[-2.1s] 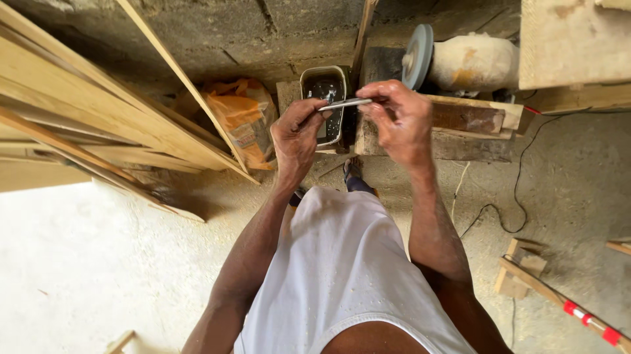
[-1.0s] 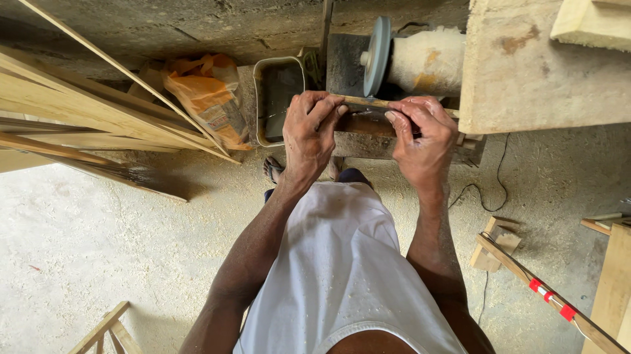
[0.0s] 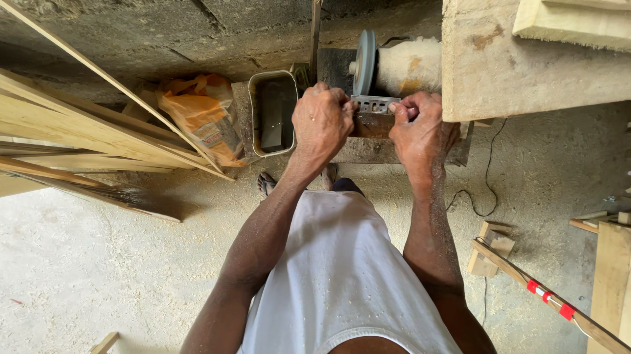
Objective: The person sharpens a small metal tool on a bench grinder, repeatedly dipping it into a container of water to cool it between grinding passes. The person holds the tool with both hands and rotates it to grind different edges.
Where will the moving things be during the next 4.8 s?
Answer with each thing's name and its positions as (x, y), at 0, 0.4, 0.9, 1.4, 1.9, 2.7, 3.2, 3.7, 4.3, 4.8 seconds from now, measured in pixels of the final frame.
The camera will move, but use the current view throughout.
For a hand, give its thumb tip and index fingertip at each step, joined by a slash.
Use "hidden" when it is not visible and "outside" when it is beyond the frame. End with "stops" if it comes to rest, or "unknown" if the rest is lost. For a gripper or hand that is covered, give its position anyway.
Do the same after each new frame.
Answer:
small slotted metal planer blade: (375, 105) (354, 103) (374, 105) (361, 103) (353, 103) (358, 103) (355, 103) (383, 106) (345, 101) (379, 107)
left hand: (352, 103)/(342, 100) (327, 98)/(324, 99) (345, 99)/(341, 100) (333, 99)/(330, 99) (326, 99)/(322, 100) (329, 100)/(325, 98) (324, 100)/(324, 99) (354, 102)/(351, 101) (318, 99)/(315, 97) (349, 101)/(347, 99)
right hand: (397, 106)/(402, 107) (381, 104)/(384, 109) (399, 107)/(400, 110) (390, 105)/(391, 108) (384, 105)/(384, 109) (385, 107)/(386, 108) (383, 102)/(386, 109) (405, 109)/(409, 112) (373, 105)/(376, 107) (404, 111)/(406, 113)

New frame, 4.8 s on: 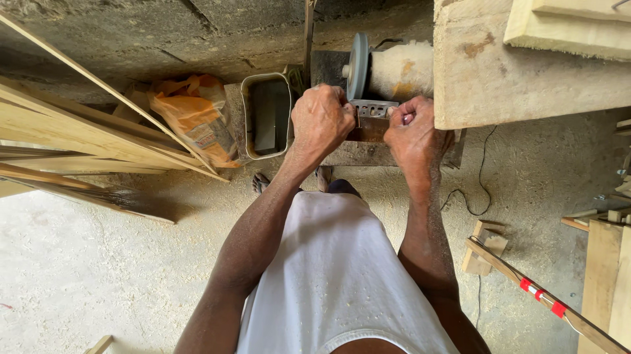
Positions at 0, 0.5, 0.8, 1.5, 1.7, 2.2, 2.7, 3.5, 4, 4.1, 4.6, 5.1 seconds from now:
small slotted metal planer blade: (373, 109) (359, 107) (340, 105) (378, 109) (373, 108) (339, 104) (369, 108) (344, 104) (362, 106) (371, 108) (358, 106) (338, 103)
left hand: (342, 104)/(340, 102) (330, 103)/(327, 101) (312, 102)/(308, 101) (348, 105)/(345, 104) (344, 104)/(339, 102) (311, 102)/(307, 101) (338, 103)/(337, 104) (317, 101)/(312, 101) (332, 102)/(330, 103) (341, 103)/(338, 104) (328, 101)/(326, 101) (311, 101)/(308, 100)
right hand: (397, 113)/(399, 116) (387, 110)/(386, 112) (367, 106)/(369, 110) (399, 113)/(404, 116) (396, 112)/(398, 114) (363, 107)/(368, 111) (394, 112)/(396, 116) (372, 106)/(374, 111) (387, 106)/(391, 112) (393, 109)/(396, 115) (386, 108)/(386, 114) (365, 108)/(369, 113)

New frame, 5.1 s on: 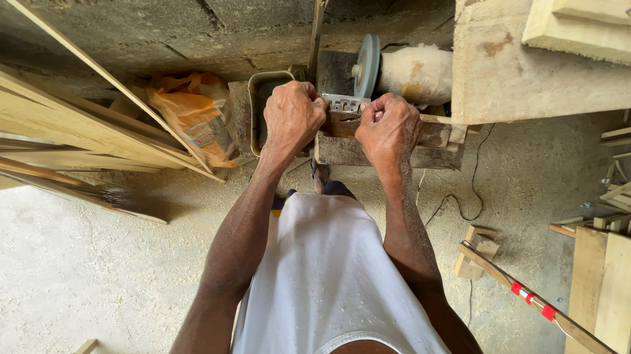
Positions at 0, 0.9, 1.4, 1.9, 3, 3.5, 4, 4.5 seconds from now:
small slotted metal planer blade: (345, 103) (362, 106) (347, 104) (382, 110) (362, 107) (384, 111) (355, 106) (304, 111)
left hand: (319, 100)/(315, 99) (335, 101)/(331, 99) (321, 100)/(317, 101) (354, 105)/(350, 103) (333, 102)/(330, 102) (357, 106)/(352, 103) (330, 102)/(326, 101) (292, 126)/(290, 126)
right hand: (370, 109)/(375, 114) (387, 109)/(389, 114) (374, 110)/(377, 114) (402, 115)/(406, 118) (389, 109)/(390, 114) (405, 118)/(409, 119) (382, 109)/(383, 114) (322, 102)/(325, 102)

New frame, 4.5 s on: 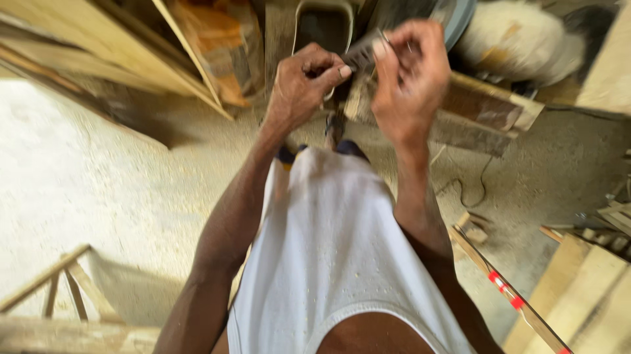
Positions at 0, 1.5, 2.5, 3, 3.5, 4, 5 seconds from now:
small slotted metal planer blade: (362, 53) hidden (304, 68) (300, 74) (317, 72) (330, 77) (360, 90)
left hand: (341, 69)/(337, 69) (287, 78)/(288, 72) (284, 64)/(291, 54) (273, 69)/(277, 55) (293, 84)/(296, 64) (268, 77)/(272, 62) (352, 83)/(363, 71)
right hand: (390, 45)/(393, 47) (296, 7)/(303, 9) (321, 69)/(320, 57) (323, 73)/(324, 62) (331, 47)/(333, 46) (318, 35)/(322, 30) (363, 72)/(349, 75)

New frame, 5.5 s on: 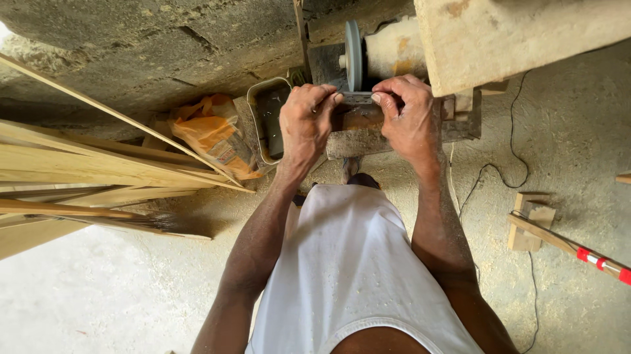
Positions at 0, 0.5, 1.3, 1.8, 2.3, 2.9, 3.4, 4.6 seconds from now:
small slotted metal planer blade: (358, 96) (362, 94) (353, 94) (372, 92) (365, 93) (343, 95) (383, 91) (379, 93)
left hand: (339, 96)/(334, 90) (344, 95)/(334, 93) (326, 95)/(320, 95) (343, 93)/(339, 93) (337, 95)/(335, 96) (317, 96)/(314, 98) (348, 93)/(348, 89) (347, 94)/(345, 91)
right hand: (376, 96)/(376, 90) (382, 89)/(383, 82) (380, 93)/(385, 101) (398, 93)/(401, 96) (394, 94)/(396, 96) (373, 93)/(376, 97) (410, 90)/(413, 90) (410, 95)/(408, 92)

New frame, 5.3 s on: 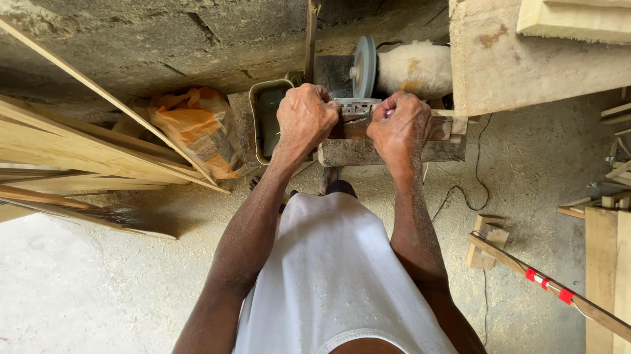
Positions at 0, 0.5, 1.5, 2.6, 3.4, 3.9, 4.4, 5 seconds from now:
small slotted metal planer blade: (356, 106) (353, 106) (367, 106) (378, 107) (343, 105) (378, 108) (357, 107) (268, 99)
left hand: (330, 105)/(326, 103) (327, 105)/(325, 104) (341, 104)/(337, 101) (352, 105)/(347, 100) (321, 104)/(315, 105) (351, 105)/(348, 102) (334, 105)/(327, 105) (271, 153)/(269, 148)
right hand: (384, 107)/(385, 110) (383, 107)/(382, 109) (396, 110)/(395, 111) (403, 114)/(402, 111) (372, 109)/(374, 111) (405, 116)/(404, 113) (387, 110)/(388, 112) (275, 89)/(272, 82)

